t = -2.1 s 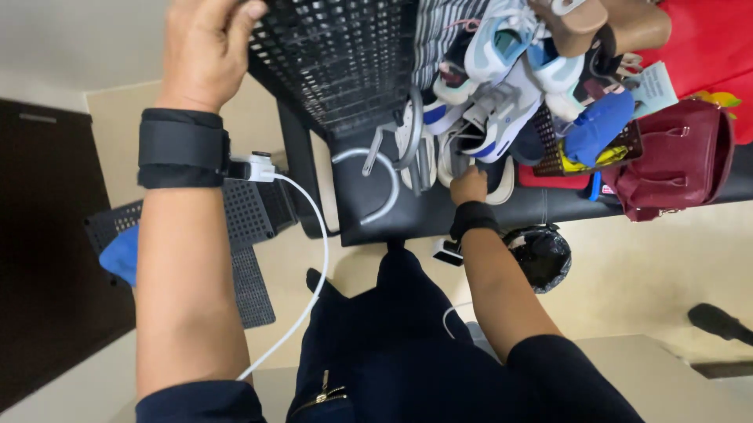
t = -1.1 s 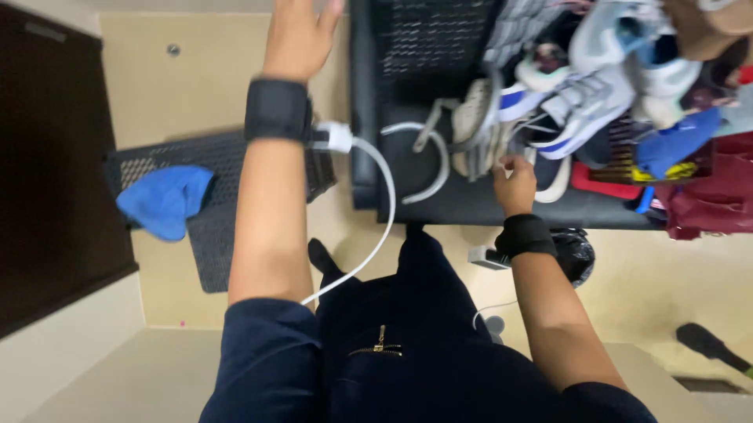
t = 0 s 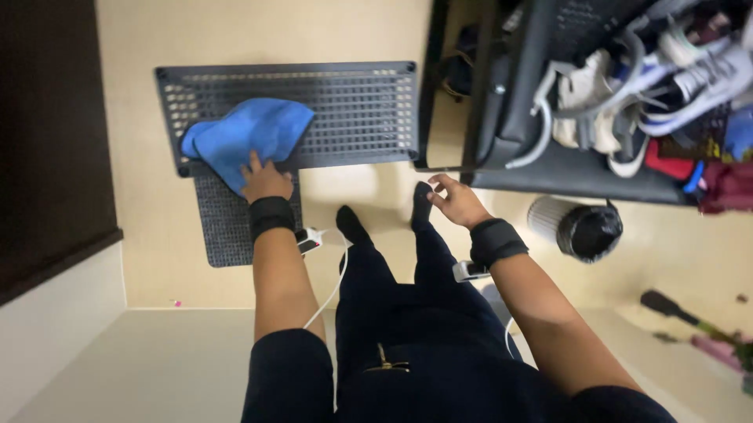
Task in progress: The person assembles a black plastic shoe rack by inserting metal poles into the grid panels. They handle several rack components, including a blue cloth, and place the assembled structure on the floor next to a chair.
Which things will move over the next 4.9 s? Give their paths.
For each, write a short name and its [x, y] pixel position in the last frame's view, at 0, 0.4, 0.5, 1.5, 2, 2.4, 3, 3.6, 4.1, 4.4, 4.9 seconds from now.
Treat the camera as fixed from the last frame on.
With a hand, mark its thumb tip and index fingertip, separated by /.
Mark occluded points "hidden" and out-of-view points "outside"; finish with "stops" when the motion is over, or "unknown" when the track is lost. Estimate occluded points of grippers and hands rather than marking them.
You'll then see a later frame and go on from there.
blue cloth: [247, 135] [396, 104] [443, 100] [546, 96] [546, 114] stops
black shoe rack lower tiers: [385, 109] [385, 109] [385, 109] [385, 109] hidden hidden hidden hidden hidden hidden [287, 90]
left hand: [293, 176]/[274, 159] [425, 155]/[424, 125] [458, 153]/[463, 125] [574, 143]/[593, 124] [415, 133]/[414, 122] [318, 171]/[313, 150] [340, 167]/[346, 141] [340, 181]/[340, 148] [343, 185]/[342, 149] [352, 152]/[352, 147] [399, 160]/[404, 144]
right hand: [429, 197]/[432, 182] [469, 178]/[496, 126] [484, 171]/[520, 117] [604, 129]/[637, 100] [528, 115]/[525, 110] [438, 153]/[438, 155] [403, 147]/[413, 147] [390, 157]/[403, 152] [393, 160]/[402, 154] [397, 166]/[398, 152] [385, 179]/[392, 161]

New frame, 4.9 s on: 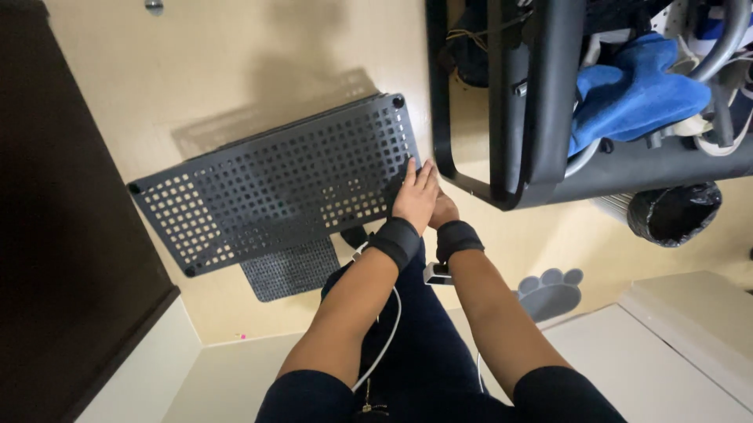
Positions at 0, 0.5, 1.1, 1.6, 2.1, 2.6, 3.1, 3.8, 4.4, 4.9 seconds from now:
black grid shelf with pole legs: [282, 182] [281, 180] [283, 180] [288, 176] [278, 177] [259, 175] [260, 185] [252, 241] [267, 229] [257, 289]
black shoe rack lower tiers: [282, 132] [291, 126] [291, 123] [292, 122] [281, 124] [261, 120] [267, 124] [253, 167] hidden hidden
left hand: [431, 197]/[433, 173] [429, 194]/[427, 182] [423, 194]/[423, 186] [432, 192]/[433, 180] [371, 118]/[362, 97] [393, 118]/[368, 91] [391, 127]/[371, 118] [380, 155]/[364, 154] [282, 223]/[274, 217] [256, 340]/[244, 347]
right hand: [417, 202]/[422, 178] [418, 196]/[423, 189] [415, 195]/[421, 191] [418, 188]/[419, 165] [403, 118]/[418, 93] [394, 133]/[389, 92] [390, 139]/[371, 112] [402, 165]/[381, 124] [399, 186]/[383, 151] [296, 291]/[278, 279]

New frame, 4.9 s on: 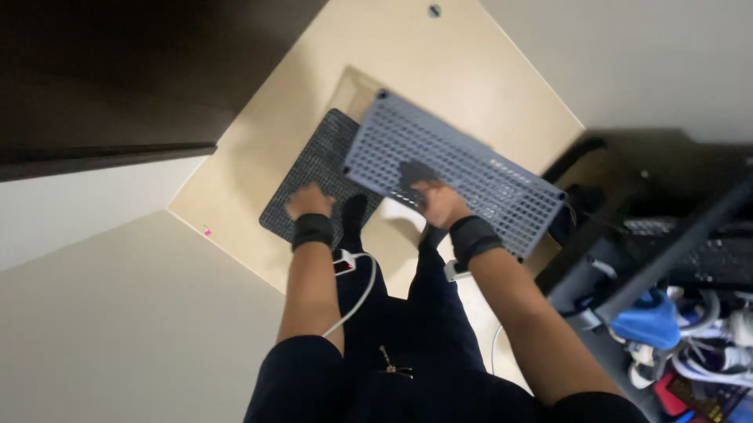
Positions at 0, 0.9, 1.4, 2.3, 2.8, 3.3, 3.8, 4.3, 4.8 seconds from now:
black grid shelf with pole legs: [453, 174] [452, 190] [462, 194] [553, 211] [694, 336] outside outside outside outside
black shoe rack lower tiers: hidden [342, 132] [354, 134] [410, 196] outside stops
gray metal pole: hidden hidden hidden [449, 148] outside outside outside outside outside
left hand: [331, 198]/[312, 193] [351, 192]/[351, 198] [361, 193]/[358, 195] [413, 227]/[418, 183] [528, 264]/[574, 210] [714, 279]/[725, 247] outside outside outside
right hand: [417, 202]/[412, 182] [344, 202]/[340, 175] [356, 201]/[350, 179] [452, 199]/[473, 189] [723, 259]/outside outside outside outside outside

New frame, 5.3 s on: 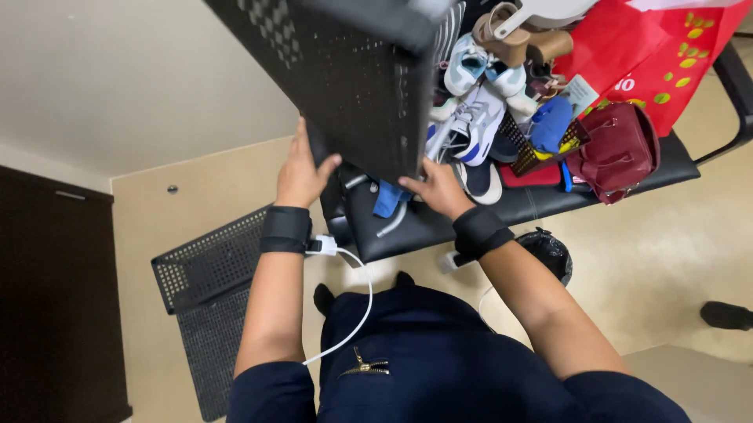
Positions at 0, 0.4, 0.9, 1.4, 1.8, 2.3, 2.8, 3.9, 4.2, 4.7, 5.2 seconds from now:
black grid shelf with pole legs: [347, 76] [340, 103] [357, 116] [365, 150] [360, 155] [365, 120] [392, 91] [391, 52] [384, 64] [369, 53] outside
gray metal pole: hidden hidden [365, 258] [337, 283] [330, 263] [413, 173] [462, 104] [479, 53] [480, 69] [462, 162] [465, 151]
gray metal pole: hidden hidden hidden hidden hidden [377, 163] [376, 151] [359, 134] [368, 140] [373, 143] [425, 83]
left hand: [337, 158]/[294, 118] [320, 218]/[298, 170] [290, 237]/[287, 201] [274, 244]/[279, 215] [260, 200]/[266, 177] [321, 140]/[325, 98] [358, 96]/[377, 65] [381, 14]/outside [380, 10]/outside [344, 2]/outside outside
right hand: [403, 182]/[410, 162] [364, 173]/[366, 145] [355, 175]/[359, 149] [363, 179]/[366, 169] [394, 152]/[393, 163] [439, 138]/[404, 162] [447, 130]/[460, 147] [485, 83]/[493, 114] [497, 105]/[525, 110] [477, 191]/[489, 188] [447, 183]/[454, 182]

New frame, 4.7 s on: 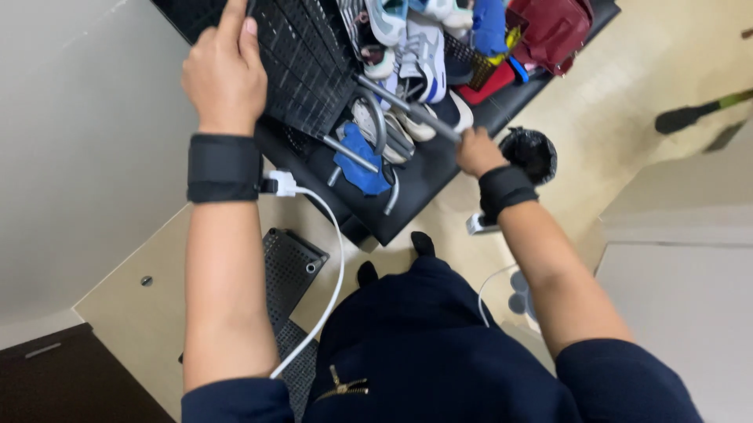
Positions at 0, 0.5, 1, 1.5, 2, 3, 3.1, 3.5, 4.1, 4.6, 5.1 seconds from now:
black grid shelf with pole legs: [300, 65] outside outside [253, 47] [180, 100] [333, 51] [329, 49] [311, 67] [281, 88] [281, 111] [281, 96]
gray metal pole: [438, 126] [429, 110] [389, 106] [390, 121] [390, 121] [390, 121] [390, 121] hidden hidden hidden hidden
gray metal pole: [351, 154] [377, 69] [361, 37] [340, 71] [361, 22] [325, 5] [321, 3] outside [283, 71] [294, 93] [284, 98]
left hand: [248, 23]/outside [230, 15]/outside [201, 36]/outside [180, 102]/[161, 96] [103, 220]/[57, 203] [330, 210]/[310, 203] [331, 207]/[320, 205] [309, 175]/[288, 160] [271, 117]/[250, 87] [263, 89]/[242, 65] [246, 82]/[224, 54]
right hand: [457, 142]/[466, 134] [421, 147]/[426, 142] [394, 141]/[392, 133] [435, 137]/[438, 138] outside unknown

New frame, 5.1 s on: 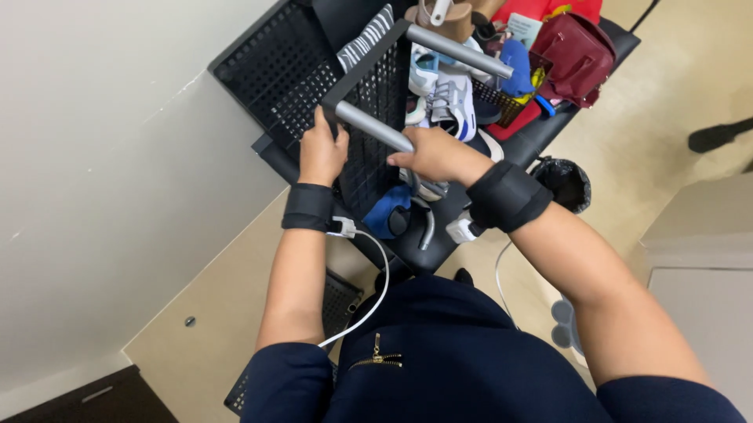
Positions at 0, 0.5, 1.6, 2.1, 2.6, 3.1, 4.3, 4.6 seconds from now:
black grid shelf with pole legs: [371, 129] [378, 127] [376, 126] [378, 125] [376, 128] [366, 130] [359, 101] [356, 97]
gray metal pole: [376, 128] [378, 122] [385, 112] [384, 114] [382, 111] [367, 119] [441, 176] [431, 183]
left hand: [340, 123]/[324, 104] [346, 119]/[330, 100] [348, 117]/[327, 97] [348, 115]/[327, 95] [355, 113]/[328, 87] [322, 102]/[322, 72] [310, 111]/[300, 103] [313, 113]/[304, 105]
right hand: [391, 161]/[405, 152] [386, 146]/[404, 139] [400, 138]/[417, 112] [393, 142]/[418, 131] [390, 133]/[418, 129] [394, 157]/[410, 148] [452, 188]/[454, 182] [441, 193]/[442, 187]

